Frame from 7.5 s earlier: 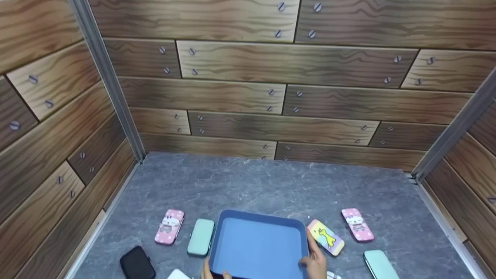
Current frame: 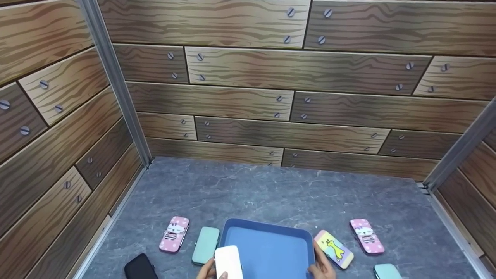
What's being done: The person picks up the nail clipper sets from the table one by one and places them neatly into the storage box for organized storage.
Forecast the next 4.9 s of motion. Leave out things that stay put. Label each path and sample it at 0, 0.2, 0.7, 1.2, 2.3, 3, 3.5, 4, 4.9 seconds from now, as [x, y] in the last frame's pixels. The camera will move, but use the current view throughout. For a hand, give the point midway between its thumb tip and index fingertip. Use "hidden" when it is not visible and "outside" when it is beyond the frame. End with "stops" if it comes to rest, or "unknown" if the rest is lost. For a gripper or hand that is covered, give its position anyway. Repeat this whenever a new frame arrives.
white nail clipper case: hidden [231, 265] [237, 266] [245, 266] [263, 260] [271, 258] [275, 258] [279, 260] [289, 261]

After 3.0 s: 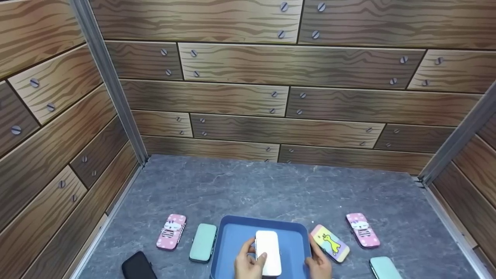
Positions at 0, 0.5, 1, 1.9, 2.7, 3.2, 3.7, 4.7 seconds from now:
white nail clipper case: [268, 253] [272, 254] [275, 255] [285, 255] [290, 257] [294, 256] stops
left hand: [267, 246] [271, 247] [275, 248] [284, 247] [290, 248] [294, 248] stops

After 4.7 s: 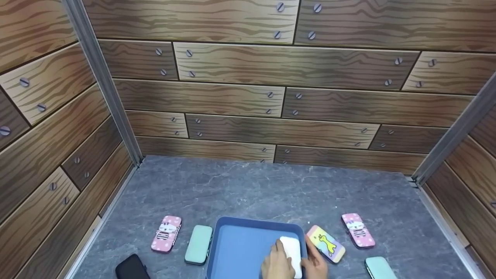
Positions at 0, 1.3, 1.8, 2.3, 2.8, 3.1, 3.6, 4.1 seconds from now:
left hand: [292, 250] [289, 253] [283, 248] [277, 246] [264, 240] [255, 237] [240, 235] [229, 235]

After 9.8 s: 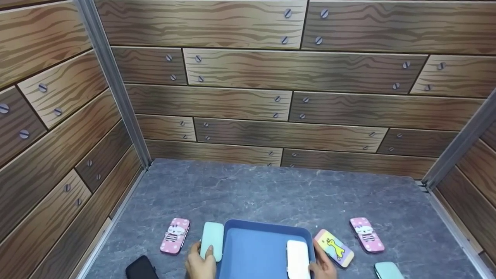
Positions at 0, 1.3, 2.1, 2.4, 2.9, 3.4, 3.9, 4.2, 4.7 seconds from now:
mint green nail clipper case: [212, 241] [227, 243] [230, 241] [232, 242] [235, 243] [243, 243] [249, 245] [252, 245] [257, 247]
left hand: [215, 244] [229, 245] [233, 244] [235, 244] [238, 246] [245, 246] [251, 247] [254, 248] [259, 249]

